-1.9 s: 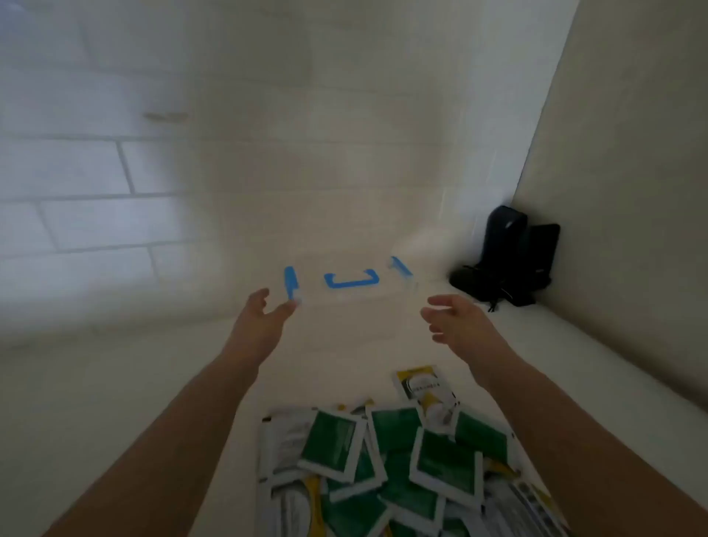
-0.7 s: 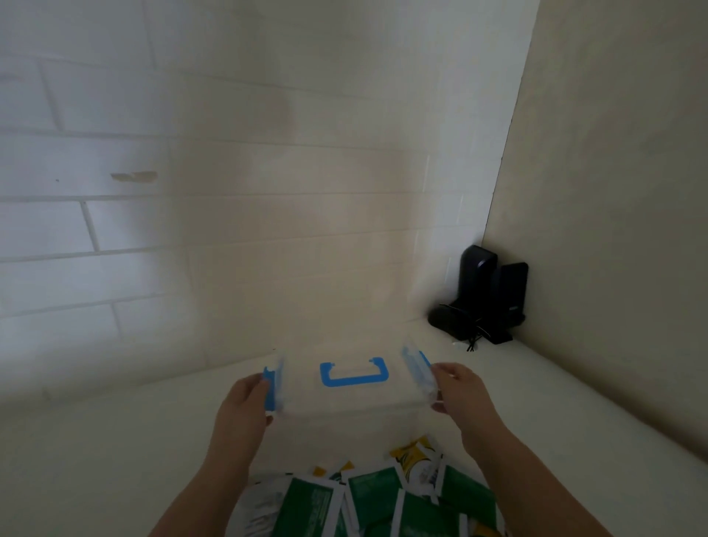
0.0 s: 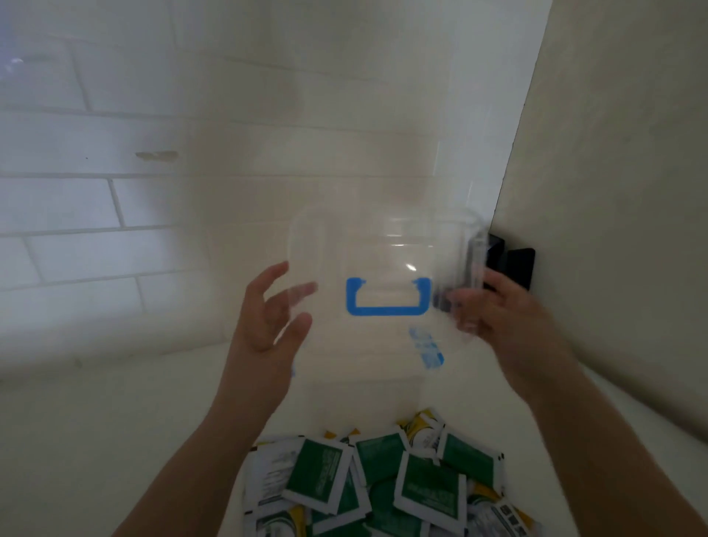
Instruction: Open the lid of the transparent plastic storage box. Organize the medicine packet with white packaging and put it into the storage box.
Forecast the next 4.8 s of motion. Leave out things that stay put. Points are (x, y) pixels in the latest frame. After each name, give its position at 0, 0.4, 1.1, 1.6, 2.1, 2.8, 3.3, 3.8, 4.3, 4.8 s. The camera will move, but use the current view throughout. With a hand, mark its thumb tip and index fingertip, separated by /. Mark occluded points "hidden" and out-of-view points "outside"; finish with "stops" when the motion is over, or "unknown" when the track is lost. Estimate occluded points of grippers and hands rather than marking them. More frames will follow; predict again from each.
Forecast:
clear plastic lid with blue handle: (387, 282) (571, 338) (486, 394) stops
stack of white, green and yellow medicine packets: (317, 473) (317, 473) (319, 467) (321, 467) (399, 464) (328, 434) (345, 448) (357, 454) (317, 431) (363, 461)
left hand: (309, 313)/(296, 267) (307, 403)/(324, 391) (332, 481)/(332, 443) (319, 464)/(319, 402) (384, 490)/(395, 495) (324, 438)/(329, 424) (337, 448)/(350, 439) (346, 446)/(357, 433) (307, 429)/(313, 408) (343, 446)/(359, 430)
right hand: (452, 297)/(456, 271) (626, 393)/(637, 385) (528, 448)/(499, 431) (439, 475)/(417, 459) (429, 449)/(399, 448) outside/(382, 491) (439, 453)/(431, 450) (415, 460)/(409, 422) (341, 521)/(328, 487) (404, 442)/(392, 409)

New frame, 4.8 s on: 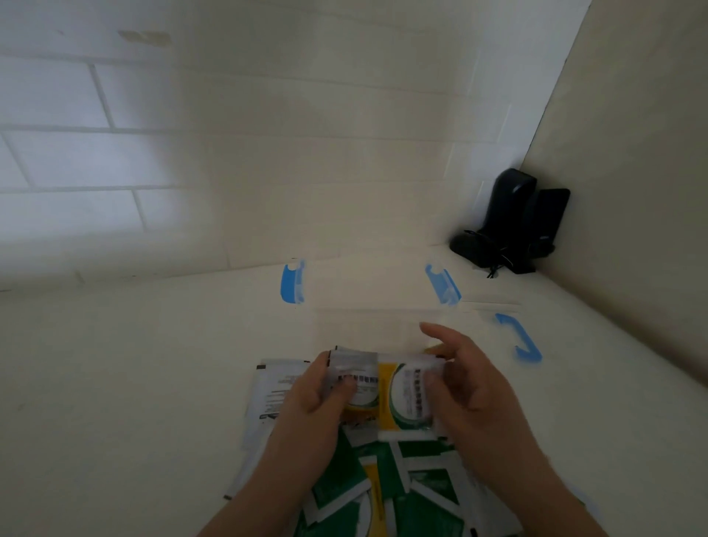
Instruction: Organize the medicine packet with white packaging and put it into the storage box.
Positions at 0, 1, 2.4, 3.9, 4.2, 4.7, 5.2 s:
stack of white, green and yellow medicine packets: (371, 387) (374, 318) (335, 284) (327, 328) stops
stack of white, green and yellow medicine packets: hidden hidden hidden (286, 458) (300, 421) (344, 432) (320, 418)
left hand: (352, 371)/(370, 356) (365, 283)/(372, 282) (321, 282)/(340, 264) (303, 474)/(281, 445) (298, 434)/(296, 394) (334, 444)/(331, 397) (298, 428)/(327, 423)
right hand: (418, 370)/(409, 335) (356, 316)/(369, 323) (321, 293)/(339, 291) outside/(303, 441) (370, 438)/(349, 434) (353, 441)/(378, 417) (351, 516)/(328, 472)

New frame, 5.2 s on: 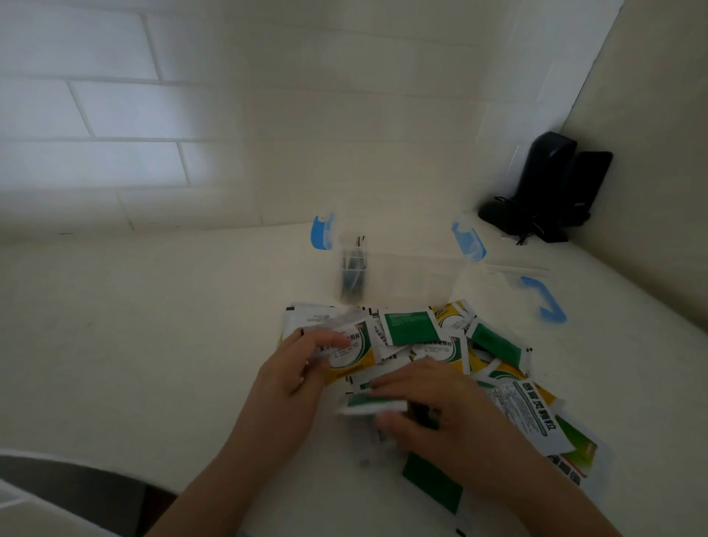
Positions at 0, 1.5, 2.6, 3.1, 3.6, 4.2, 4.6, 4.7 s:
stack of white, green and yellow medicine packets: (345, 345) (342, 350) (355, 386) (363, 380) (374, 387) (380, 387) (417, 190) (407, 193)
left hand: (325, 355)/(352, 347) (353, 364)/(349, 346) (342, 390)/(351, 335) (382, 396)/(342, 312) (378, 417)/(348, 329) (366, 382)/(367, 373) (408, 181)/(413, 177) (401, 190)/(405, 188)
right hand: (372, 419)/(352, 388) (430, 372)/(441, 345) (336, 407)/(359, 369) (355, 396)/(384, 399) (357, 401)/(368, 378) (352, 409)/(365, 402) (401, 194)/(424, 207) (395, 194)/(419, 205)

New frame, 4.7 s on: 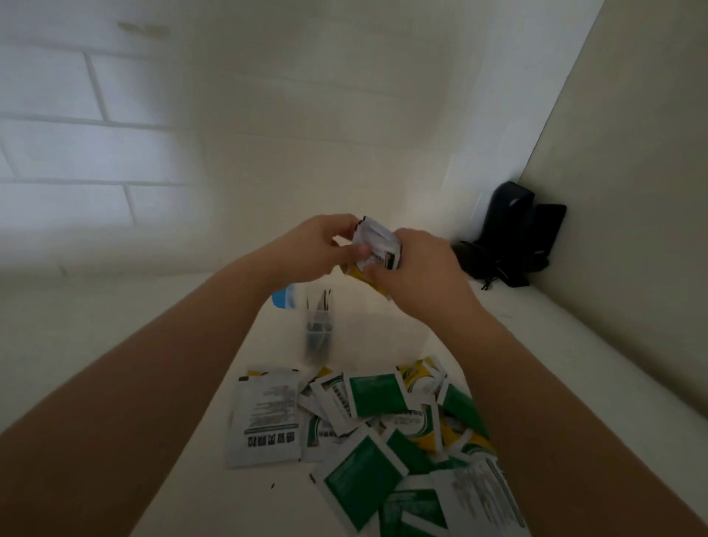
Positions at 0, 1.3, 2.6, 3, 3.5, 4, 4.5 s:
stack of white, green and yellow medicine packets: (375, 250) (342, 324) (348, 339) stops
stack of white, green and yellow medicine packets: (361, 477) (361, 477) (349, 502) (357, 437) (344, 430) (357, 454) (334, 434)
left hand: (368, 248)/(372, 245) (346, 266)/(350, 267) (347, 488)/(344, 423) (336, 427)/(347, 429) (322, 412)/(333, 430) (323, 409)/(357, 428) (320, 418)/(341, 413)
right hand: (362, 254)/(387, 267) (330, 301)/(341, 288) (364, 461)/(349, 466) (386, 519)/(389, 470) (376, 522)/(382, 532) (391, 457)/(388, 453) outside/(371, 469)

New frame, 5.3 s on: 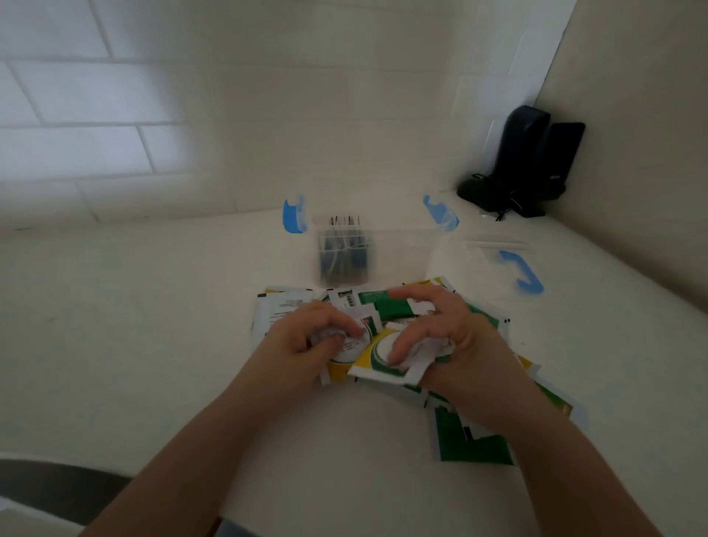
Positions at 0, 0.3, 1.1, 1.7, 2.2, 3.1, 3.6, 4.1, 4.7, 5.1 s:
stack of white, green and yellow medicine packets: (352, 343) (359, 379) (360, 357) (340, 332) (352, 338) (371, 356) (392, 301) (398, 182) (387, 209) (386, 243)
left hand: (342, 331)/(365, 337) (353, 322)/(377, 347) (367, 342)/(365, 339) (329, 314)/(342, 312) (349, 324)/(364, 330) (359, 370)/(359, 299) (375, 290)/(382, 274) (394, 189)/(400, 177) (381, 219)/(395, 201) (358, 169)/(389, 170)
right hand: (381, 378)/(384, 369) (352, 404)/(342, 398) (377, 331)/(375, 310) (368, 370)/(366, 326) (358, 376)/(343, 376) (366, 373)/(376, 346) (370, 323)/(382, 291) (391, 186)/(404, 179) (375, 230)/(395, 225) (378, 187)/(383, 184)

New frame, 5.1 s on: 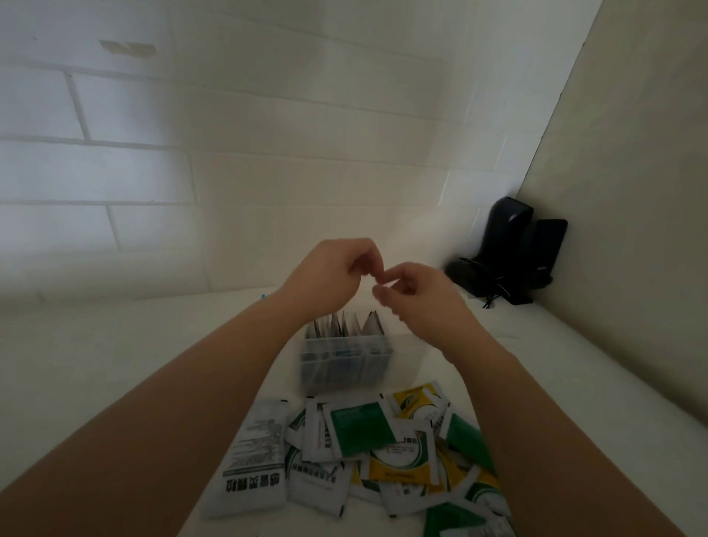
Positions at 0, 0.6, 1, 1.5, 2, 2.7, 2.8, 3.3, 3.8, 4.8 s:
stack of white, green and yellow medicine packets: (361, 426) (368, 432) (351, 413) (348, 448) (363, 427) (371, 463) (355, 434) (348, 426) (368, 452) (355, 419)
left hand: (346, 268)/(380, 272) (374, 466)/(378, 414) (331, 394)/(348, 399) (347, 403)/(361, 427) (357, 429)/(373, 408) (385, 463)/(391, 448) (360, 428)/(375, 420) (344, 405)/(353, 405) (404, 485)/(399, 443) (343, 413)/(366, 427)
right hand: (367, 290)/(373, 284) (378, 480)/(388, 421) (390, 465)/(399, 418) (399, 454)/(411, 426) (400, 448)/(434, 396) (376, 469)/(405, 415) (392, 473)/(404, 419) (411, 453)/(410, 459) (405, 449)/(390, 456) (380, 489)/(388, 417)

